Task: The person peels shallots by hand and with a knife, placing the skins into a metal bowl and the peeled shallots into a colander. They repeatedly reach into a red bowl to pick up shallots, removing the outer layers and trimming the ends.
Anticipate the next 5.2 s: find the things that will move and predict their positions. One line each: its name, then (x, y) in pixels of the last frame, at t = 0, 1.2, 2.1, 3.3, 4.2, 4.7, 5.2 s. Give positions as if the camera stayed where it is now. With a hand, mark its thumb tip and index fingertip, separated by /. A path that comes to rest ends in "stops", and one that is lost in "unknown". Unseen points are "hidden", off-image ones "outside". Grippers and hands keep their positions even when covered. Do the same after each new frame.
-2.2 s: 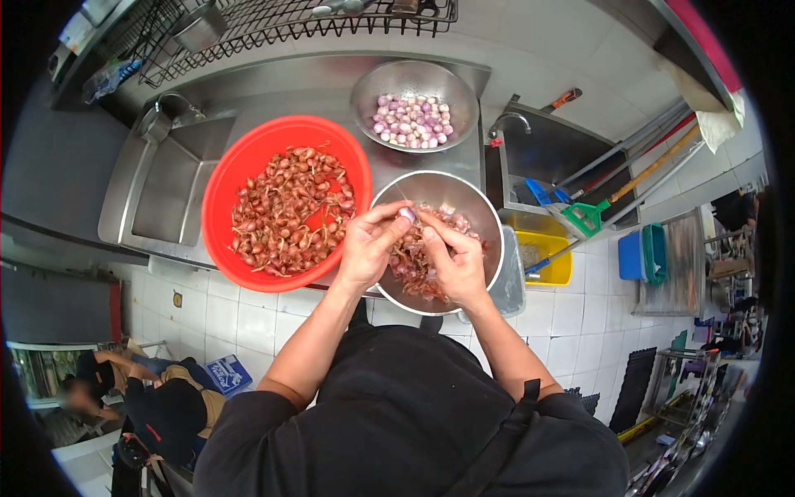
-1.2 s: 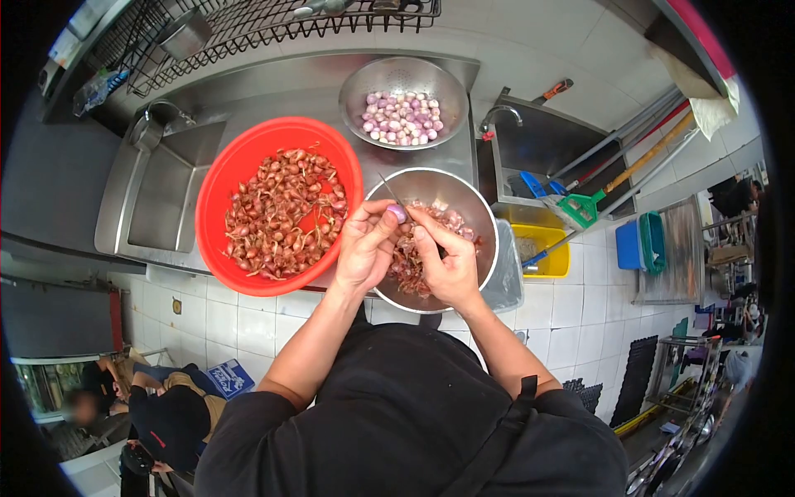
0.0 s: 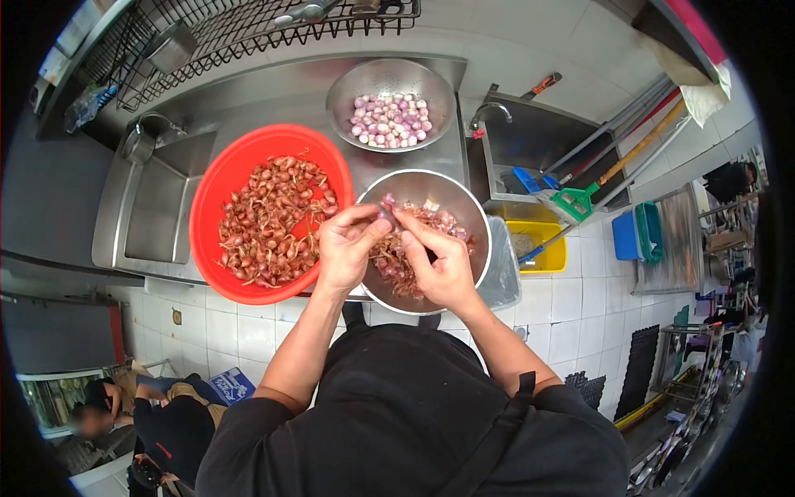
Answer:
small black-handled knife: (394, 221) (417, 200) (396, 217) (426, 231) (415, 203) (417, 209) (418, 212)
pale lilac shallot: hidden hidden hidden (280, 186) (411, 217) (408, 222) hidden
left hand: (383, 221)/(383, 201) (371, 209)/(374, 192) (389, 218)/(386, 196) (280, 187)/(278, 175) (411, 223)/(405, 203) (389, 211)/(398, 201) (371, 244)/(357, 235)
right hand: (405, 236)/(400, 209) (427, 221)/(425, 199) (409, 232)/(404, 205) (423, 243)/(427, 227) (430, 221)/(420, 203) (433, 220)/(421, 221) (420, 228)/(415, 228)

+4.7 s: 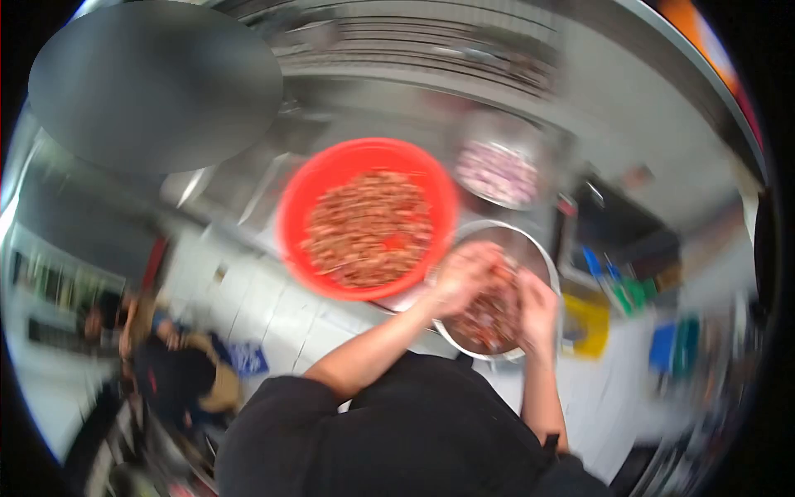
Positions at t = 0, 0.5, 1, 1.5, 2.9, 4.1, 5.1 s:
small black-handled knife: (508, 258) (503, 262) (502, 284) hidden (495, 271) (500, 283) (510, 273)
left hand: (487, 252)/(496, 246) (457, 276)/(446, 264) (491, 295)/(479, 290) (496, 283)/(494, 274) (489, 265)/(496, 249) (491, 271)/(495, 253) (493, 270)/(499, 250)
right hand: (520, 272)/(509, 270) (500, 277)/(494, 275) (502, 295)/(495, 277) (507, 286)/(498, 279) (503, 287)/(505, 262) (509, 294)/(511, 278) (514, 288)/(512, 262)

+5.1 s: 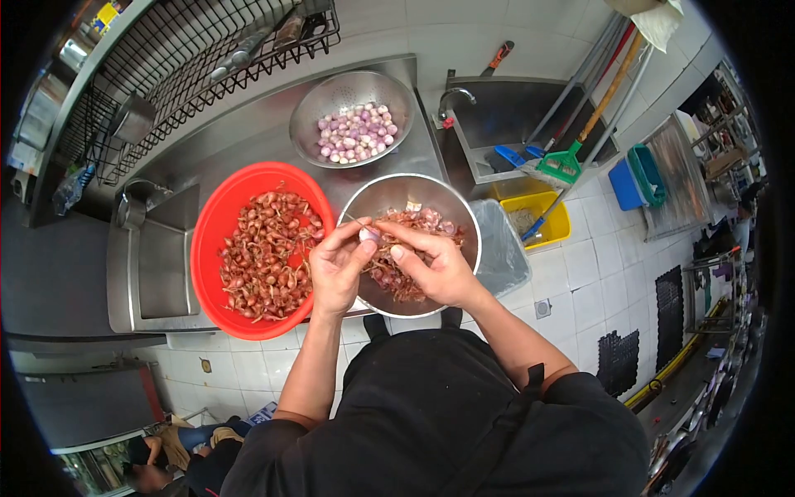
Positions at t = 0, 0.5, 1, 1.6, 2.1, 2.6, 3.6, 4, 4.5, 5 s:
small black-handled knife: (383, 236) (386, 227) (378, 246) (377, 241) (378, 247) (376, 228) (393, 228) (374, 243) (391, 220) (397, 235)
pale lilac shallot: (369, 236) (372, 236) (369, 236) (367, 243) (365, 240) (359, 239) (369, 235) (369, 238) (368, 234) (388, 234)
left hand: (369, 241)/(365, 218) (363, 242)/(368, 217) (369, 243)/(359, 222) (369, 247)/(358, 230) (365, 247)/(357, 220) (356, 246)/(353, 219) (363, 238)/(360, 218) (368, 247)/(363, 223) (365, 241)/(356, 216) (389, 237)/(378, 219)
right hand: (395, 248)/(380, 222) (401, 239)/(387, 227) (393, 259)/(382, 231) (393, 257)/(382, 229) (391, 254)/(380, 229) (394, 247)/(384, 229) (396, 243)/(389, 224) (392, 256)/(381, 225) (405, 234)/(396, 211) (418, 246)/(405, 215)

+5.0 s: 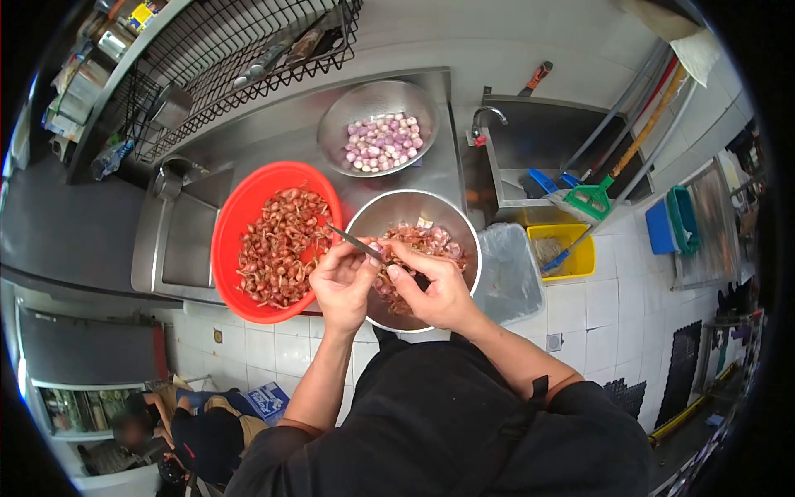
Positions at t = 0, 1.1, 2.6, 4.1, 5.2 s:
small black-handled knife: (376, 255) (378, 214) (394, 257) (415, 235) (384, 249)
pale lilac shallot: (371, 252) (345, 231) hidden hidden hidden
small whitish shallot: hidden hidden (264, 242) (376, 239) (381, 254)
left hand: (372, 255)/(364, 236) (336, 233)/(336, 215) (271, 238)/(266, 231) (366, 238)/(371, 225) (382, 258)/(373, 243)
right hand: (394, 269)/(388, 237) (386, 232)/(384, 215) (396, 265)/(398, 253) (420, 242)/(413, 234) (390, 266)/(390, 240)

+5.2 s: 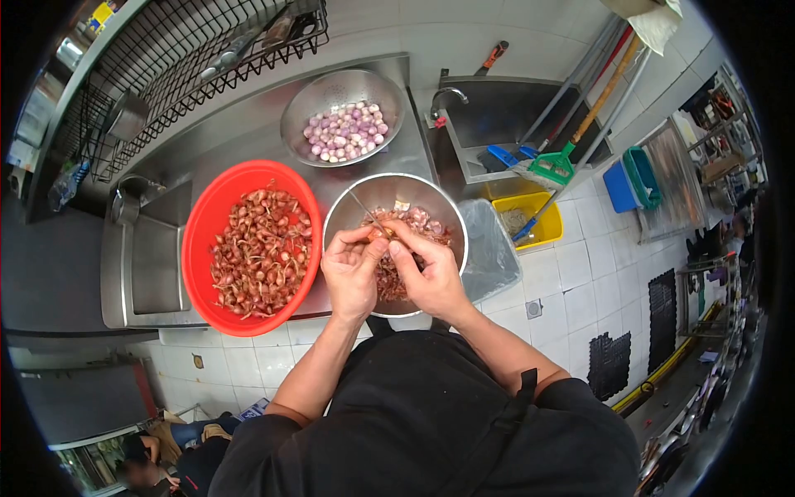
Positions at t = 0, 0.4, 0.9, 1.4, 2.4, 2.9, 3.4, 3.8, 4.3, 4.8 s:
small black-handled knife: (383, 230) (383, 220) (403, 222) (383, 237) (383, 228) (414, 208) (390, 239) (372, 244) (380, 233) (382, 233)
small whitish shallot: (378, 236) (379, 231) (366, 227) (371, 233) (374, 236) (359, 230) (363, 229) stops
left hand: (380, 241)/(368, 226) (374, 231)/(373, 212) (357, 223)/(367, 211) (366, 235)/(370, 218) (369, 239)/(370, 218) (348, 226)/(360, 209) (364, 233)/(355, 216) (367, 242)/(349, 228) (369, 247)/(355, 232) (368, 239)/(353, 225)
right hand: (393, 245)/(387, 220) (394, 234)/(386, 219) (413, 235)/(413, 218) (390, 245)/(380, 223) (396, 243)/(386, 222) (417, 223)/(412, 207) (398, 255)/(393, 218) (385, 257)/(377, 222) (394, 245)/(381, 225) (393, 243)/(384, 219)

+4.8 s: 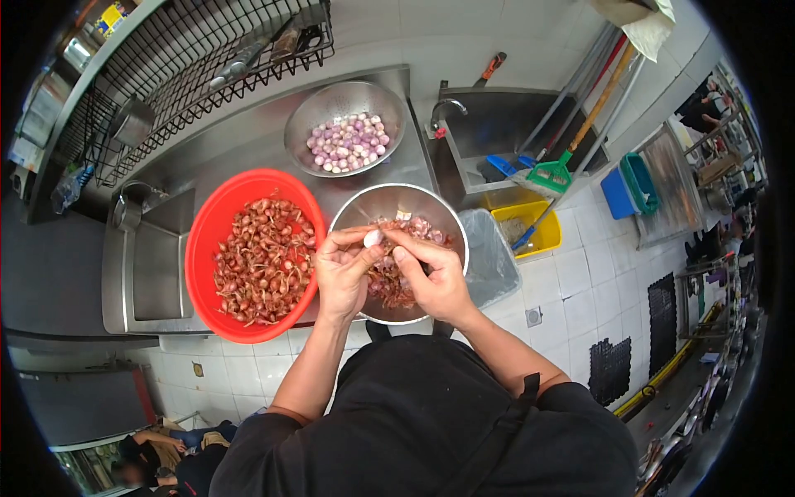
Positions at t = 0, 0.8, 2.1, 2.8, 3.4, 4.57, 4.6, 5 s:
small black-handled knife: (386, 240) (406, 237) (401, 226) (377, 249) (396, 254) (411, 241) (407, 238) (379, 247)
small whitish shallot: hidden hidden (386, 234) (364, 247) (368, 250) (360, 243) stops
left hand: (373, 246)/(358, 233) (260, 271)/(259, 267) (371, 238)/(380, 220) (365, 246)/(360, 226) (367, 250)/(362, 234) (343, 243)/(355, 227) (344, 244)/(356, 227) (362, 243)/(367, 225)
right hand: (397, 249)/(388, 227) (413, 244)/(410, 245) (415, 234)/(397, 232) (391, 266)/(386, 234) (406, 261)/(402, 229) (417, 250)/(418, 239) (418, 250)/(417, 238) (391, 260)/(387, 229)

